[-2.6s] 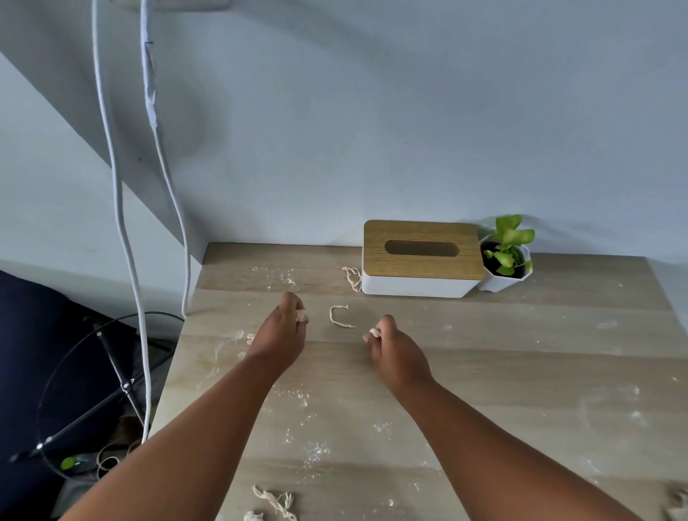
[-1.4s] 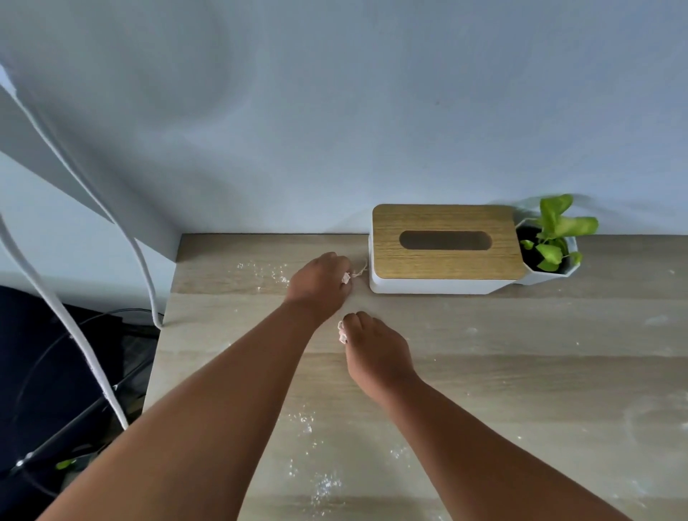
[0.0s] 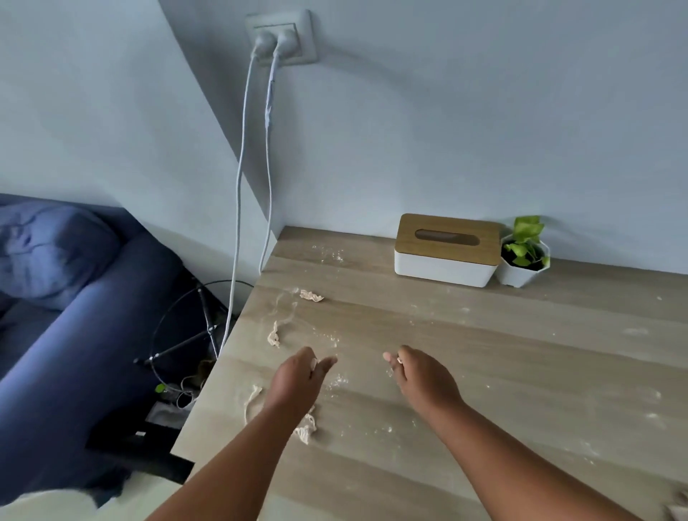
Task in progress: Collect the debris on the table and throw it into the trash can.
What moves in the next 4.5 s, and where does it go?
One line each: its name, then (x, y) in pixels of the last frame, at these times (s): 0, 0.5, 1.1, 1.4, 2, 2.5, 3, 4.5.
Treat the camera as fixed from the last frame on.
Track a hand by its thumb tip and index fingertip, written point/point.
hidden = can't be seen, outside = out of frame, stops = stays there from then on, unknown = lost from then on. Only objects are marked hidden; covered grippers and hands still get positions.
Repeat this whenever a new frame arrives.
bunch of noodle scraps: (314, 364) (253, 387) (243, 410) (247, 403) (243, 380) (247, 346) (262, 331) (273, 317)
bunch of noodle scraps: (399, 360) (351, 390) hidden hidden hidden hidden hidden hidden
pile of noodle scraps: (306, 426) (306, 426) (301, 422) (294, 420) hidden hidden hidden hidden
left hand: (332, 355)/(309, 373) (269, 378)/(249, 398) (253, 407)/(245, 404) (249, 405)/(241, 406) (243, 378)/(236, 387) (256, 348)/(238, 353) (269, 330)/(255, 335) (287, 320)/(267, 324)
right hand: (391, 355)/(403, 368) (346, 389)/(352, 389) (287, 439)/(304, 400) (278, 440)/(298, 399) (282, 398)/(296, 400) (309, 352)/(320, 358) (314, 319)/(324, 325) (328, 314)/(339, 324)

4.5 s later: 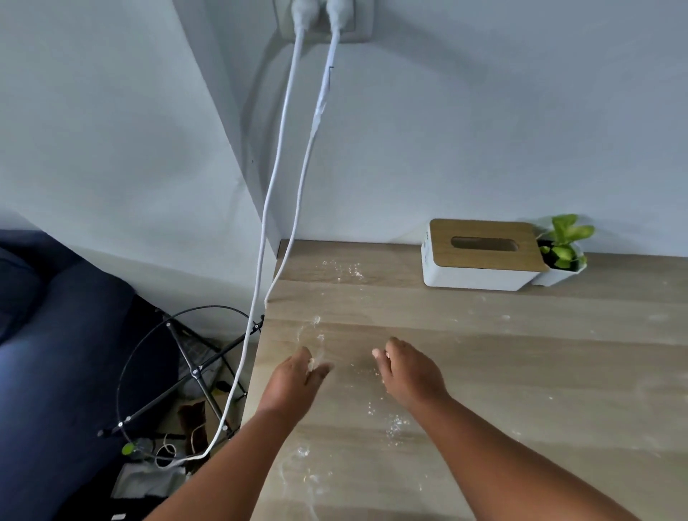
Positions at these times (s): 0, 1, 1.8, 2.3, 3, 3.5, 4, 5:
bunch of noodle scraps: (312, 363) (488, 416) outside outside outside outside outside hidden
bunch of noodle scraps: hidden (578, 454) outside outside outside outside outside hidden
left hand: (329, 363)/(306, 374) (486, 404)/(486, 422) outside outside outside outside outside outside
right hand: (377, 349)/(390, 357) (590, 455)/(578, 461) outside outside outside outside outside outside

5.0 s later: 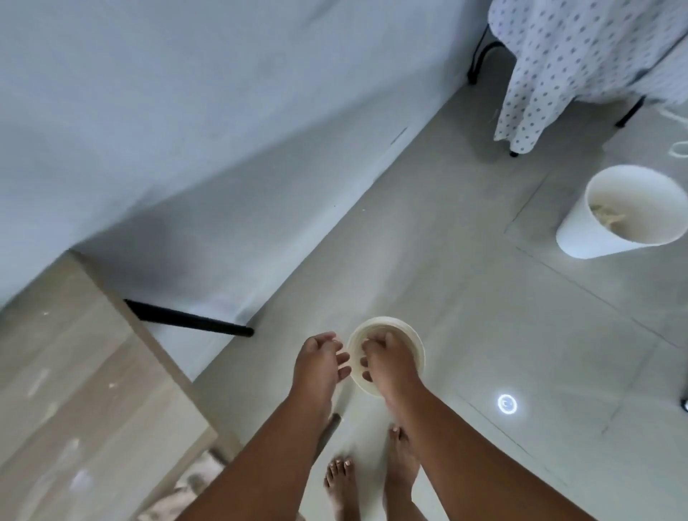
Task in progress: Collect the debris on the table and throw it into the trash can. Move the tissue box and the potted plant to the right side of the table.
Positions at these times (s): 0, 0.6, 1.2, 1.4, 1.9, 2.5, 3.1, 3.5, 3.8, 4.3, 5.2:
left hand: (334, 348)/(337, 338) (122, 510)/(126, 493) outside outside outside outside outside outside outside outside outside
right hand: (367, 345)/(363, 339) (191, 436)/(184, 430) outside outside outside outside outside outside outside outside outside

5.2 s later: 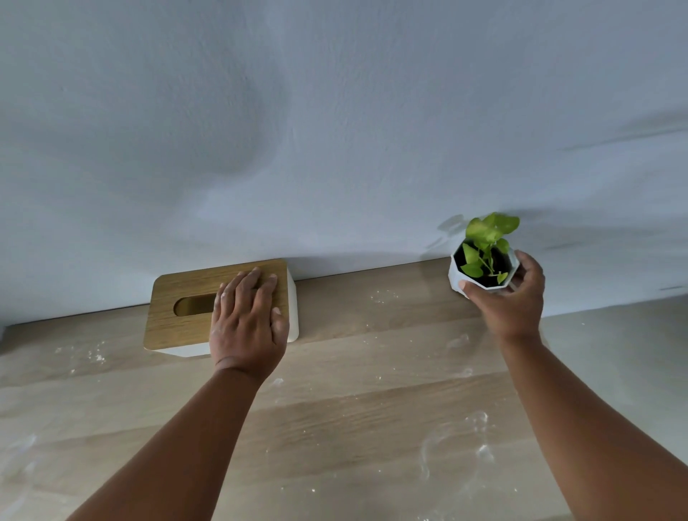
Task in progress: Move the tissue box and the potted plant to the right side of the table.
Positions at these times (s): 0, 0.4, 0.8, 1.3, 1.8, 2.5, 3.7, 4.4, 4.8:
white tissue box with wooden lid: (219, 307) (219, 307) (219, 307) (219, 307) (219, 307) (225, 306) (390, 287) (397, 282) (393, 287)
left hand: (272, 311)/(266, 282) (272, 312)/(266, 283) (275, 310)/(269, 282) (252, 304)/(225, 263) (174, 350)/(111, 306) (180, 347)/(146, 312) (350, 322)/(326, 291) (362, 318)/(336, 287) (357, 331)/(321, 298)
right hand: (463, 283)/(510, 253) (461, 284)/(512, 255) (464, 289)/(526, 259) (420, 309)/(464, 283) (254, 351)/(301, 291) (253, 335)/(287, 290) (434, 313)/(462, 278) (442, 309)/(470, 273) (456, 318)/(480, 279)

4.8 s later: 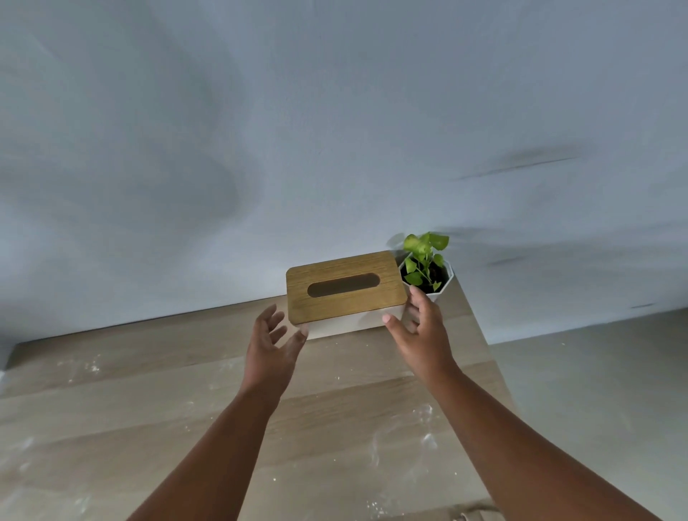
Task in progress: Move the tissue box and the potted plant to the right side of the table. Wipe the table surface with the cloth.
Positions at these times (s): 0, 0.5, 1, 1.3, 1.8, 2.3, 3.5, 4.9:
beige cloth: (478, 515) (478, 515) (478, 515) (478, 515) outside (485, 513) (454, 468) (396, 338)
left hand: (303, 329)/(275, 304) (290, 393)/(267, 361) outside/(274, 489) outside outside outside outside outside
right hand: (386, 316)/(407, 284) (407, 368)/(425, 336) (464, 513)/(471, 468) outside outside outside/(481, 502) (457, 515)/(444, 466) (374, 371)/(385, 339)

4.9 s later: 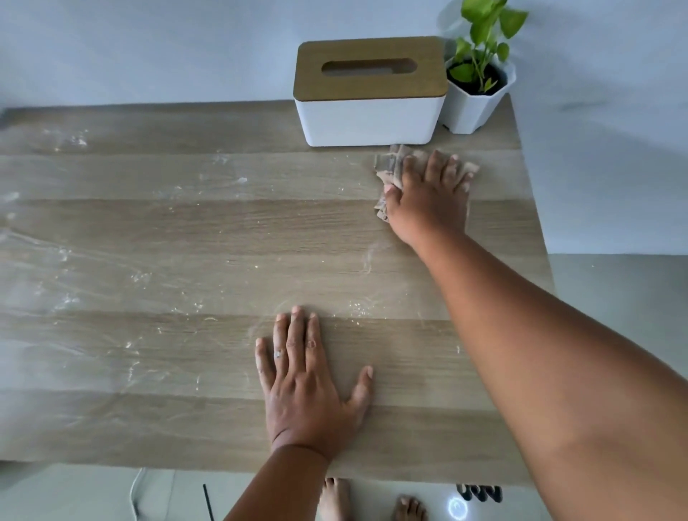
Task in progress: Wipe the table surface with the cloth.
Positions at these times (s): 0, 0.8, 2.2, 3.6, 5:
beige cloth: (424, 183) (414, 186) (465, 272) (485, 325) (485, 343)
left hand: (366, 368)/(308, 318) (365, 367)/(309, 316) (338, 365)/(307, 317) stops
right hand: (393, 189)/(413, 162) (390, 192)/(399, 167) (434, 283)/(452, 245) (458, 338)/(463, 297) (462, 359)/(467, 313)

